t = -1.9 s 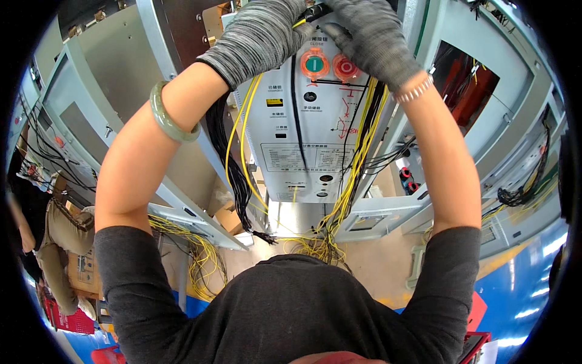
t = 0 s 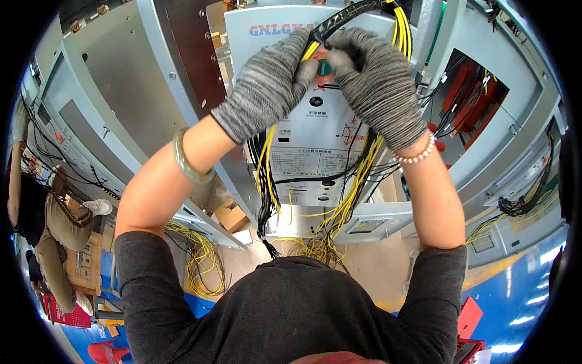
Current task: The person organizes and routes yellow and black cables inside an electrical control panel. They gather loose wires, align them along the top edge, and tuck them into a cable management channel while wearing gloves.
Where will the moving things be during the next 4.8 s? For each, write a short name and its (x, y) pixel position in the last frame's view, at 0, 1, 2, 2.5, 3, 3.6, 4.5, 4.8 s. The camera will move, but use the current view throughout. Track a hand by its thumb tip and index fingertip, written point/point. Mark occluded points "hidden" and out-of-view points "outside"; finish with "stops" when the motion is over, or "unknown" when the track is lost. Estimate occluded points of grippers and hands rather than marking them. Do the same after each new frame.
yellow and black cable bundle: (311, 49) (295, 30) (290, 63) (294, 44) (291, 44) (292, 55) (297, 51) (288, 57)
black spiral cable wrap: (329, 25) (316, 18) (315, 30) (311, 28) (310, 27) (311, 36) stops
left hand: (312, 60)/(307, 31) (300, 40)/(295, 23) (306, 48)/(293, 53) (311, 55)/(300, 52) (307, 56)/(300, 51) (284, 44)/(290, 34) (309, 60)/(308, 70) (285, 56)/(286, 33)
right hand: (330, 58)/(336, 47) (325, 26)/(327, 7) (333, 38)/(324, 13) (329, 34)/(326, 14) (326, 34)/(324, 10) (326, 44)/(323, 17) (321, 49)/(323, 19) (318, 48)/(322, 19)

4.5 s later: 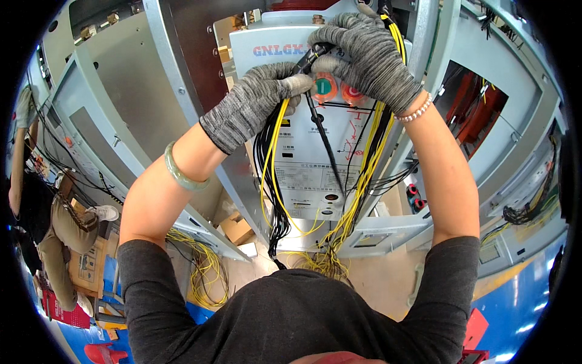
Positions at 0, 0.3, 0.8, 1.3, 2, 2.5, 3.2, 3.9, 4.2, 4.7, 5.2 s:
yellow and black cable bundle: (298, 71) (290, 76) (288, 81) (295, 79) (283, 77) (286, 79) (294, 87) (288, 84) (281, 90) (282, 100) (281, 96)
black spiral cable wrap: (311, 57) (307, 56) (306, 58) (307, 63) (302, 57) (304, 59) (306, 70) (298, 71) stops
left hand: (309, 80)/(309, 88) (288, 75)/(289, 53) (281, 75)/(287, 62) (297, 93)/(293, 93) (296, 80)/(287, 60) (295, 86)/(299, 69) (282, 72)/(287, 69) (291, 93)/(294, 89) (295, 97)/(291, 88) (266, 104)/(289, 80) (274, 84)/(282, 78)
right hand: (321, 68)/(322, 39) (318, 67)/(322, 38) (321, 65)/(324, 40) (322, 66)/(324, 40) (325, 64)/(324, 36) (323, 58)/(326, 37) (317, 76)/(306, 52) (313, 76)/(305, 50) (317, 81)/(310, 50) stops

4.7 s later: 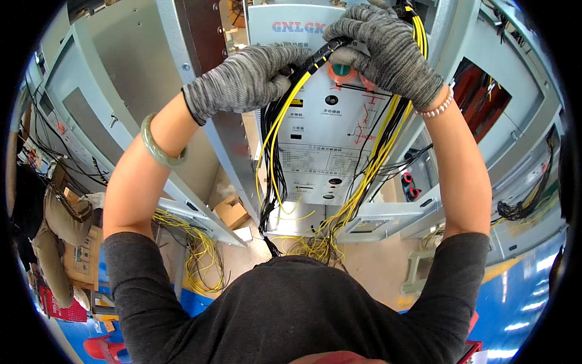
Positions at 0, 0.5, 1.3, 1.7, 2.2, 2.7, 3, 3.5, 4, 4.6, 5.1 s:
yellow and black cable bundle: (302, 78) (300, 74) (298, 78) (300, 80) (304, 82) (307, 77) (296, 83) (303, 95) (300, 94) (300, 88) (291, 105)
black spiral cable wrap: (321, 56) (318, 54) (318, 56) (322, 57) (320, 62) (321, 59) (317, 58) (315, 78) (307, 79) (309, 77) (307, 85)
left hand: (284, 82)/(308, 59) (293, 62)/(300, 56) (311, 83)/(306, 80) (298, 86)/(306, 68) (301, 78)/(309, 79) (316, 87)/(314, 98) (300, 86)/(298, 76) (297, 94)/(310, 75) (291, 89)/(299, 90) (314, 99)/(305, 106) (281, 109)/(297, 81)
right hand: (340, 61)/(335, 33) (339, 63)/(337, 32) (340, 64)/(337, 30) (346, 64)/(343, 36) (342, 62)/(340, 36) (341, 61)/(340, 35) (341, 55)/(342, 33) (326, 82)/(321, 60) (321, 80)/(314, 58) (324, 78)/(312, 60) (325, 86)/(323, 62)

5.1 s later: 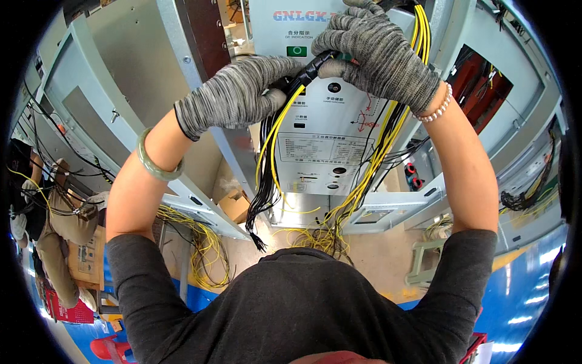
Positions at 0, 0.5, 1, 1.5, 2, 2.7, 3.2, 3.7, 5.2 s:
yellow and black cable bundle: (295, 91) (297, 87) (299, 85) (293, 90) (287, 89) (289, 93) (289, 103) (281, 94) outside
black spiral cable wrap: (310, 71) (311, 70) (309, 72) (309, 72) (305, 71) (305, 76) (309, 79) (302, 71) outside
left hand: (284, 96)/(300, 67) (287, 71)/(291, 71) (304, 94)/(299, 90) (295, 95)/(299, 83) (279, 82)/(291, 72) (301, 106)/(303, 107) (274, 112)/(286, 93) (270, 94)/(272, 90) outside
right hand: (329, 71)/(325, 48) (326, 72)/(319, 47) (325, 66)/(321, 46) (325, 68)/(319, 45) (322, 66)/(321, 46) (325, 70)/(321, 46) (328, 73)/(324, 48) (319, 69)/(319, 44) outside

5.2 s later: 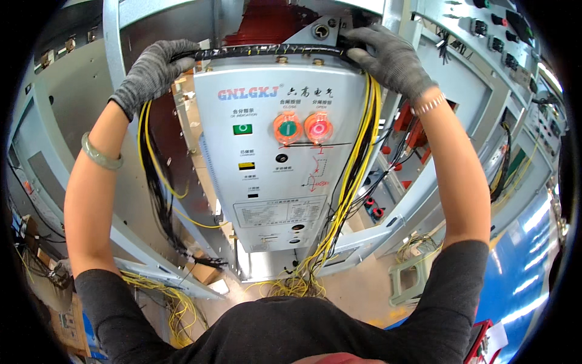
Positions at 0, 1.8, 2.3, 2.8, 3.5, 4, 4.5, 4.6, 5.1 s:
yellow and black cable bundle: (268, 51) (279, 50) (264, 57) (261, 57) (249, 57) (279, 54) (280, 54) (286, 50) (297, 51)
black spiral cable wrap: (268, 51) (279, 50) (264, 57) (261, 57) (245, 57) (274, 55) (276, 54) (282, 50) (297, 51)
left hand: (191, 62)/(196, 52) (198, 59)/(204, 48) (203, 67)/(207, 56) (204, 71)/(209, 56) (203, 70)/(210, 55) (203, 69)/(211, 53) (204, 63)/(210, 50) (204, 63)/(210, 49) (199, 68)/(207, 53)
right hand: (354, 48)/(352, 30) (383, 71)/(362, 53) (338, 59)/(344, 53) (320, 54)/(343, 57) (280, 58)/(299, 53) (340, 48)/(349, 46) (345, 37)/(347, 30) (348, 33)/(348, 25) (346, 22)/(352, 13)

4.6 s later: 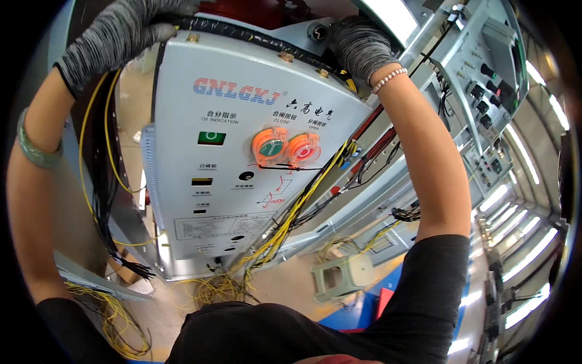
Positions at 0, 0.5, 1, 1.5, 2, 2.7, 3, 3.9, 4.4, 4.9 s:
yellow and black cable bundle: (268, 42) (284, 47) (272, 42) (259, 46) (259, 45) (234, 36) (195, 26) (200, 26) (215, 31) (254, 46)
black spiral cable wrap: (264, 40) (284, 47) (272, 42) (256, 45) (257, 45) (234, 36) (216, 31) (213, 28) (233, 36) (254, 46)
left hand: (165, 31)/(179, 14) (163, 36)/(180, 17) (152, 42)/(162, 22) (161, 34)/(170, 22) (165, 33)/(173, 21) (162, 36)/(173, 17) (172, 33)/(183, 17) (179, 38)/(193, 20) (186, 40)/(197, 21) (157, 46)/(172, 27)
right hand: (339, 43)/(340, 34) (339, 31)/(348, 23) (334, 29)/(349, 28) (329, 37)/(333, 32) (333, 34)/(333, 29) (302, 51)/(301, 50) (207, 24)/(210, 21) (218, 24)/(212, 23) (242, 13)/(234, 13) (337, 57)/(324, 48)

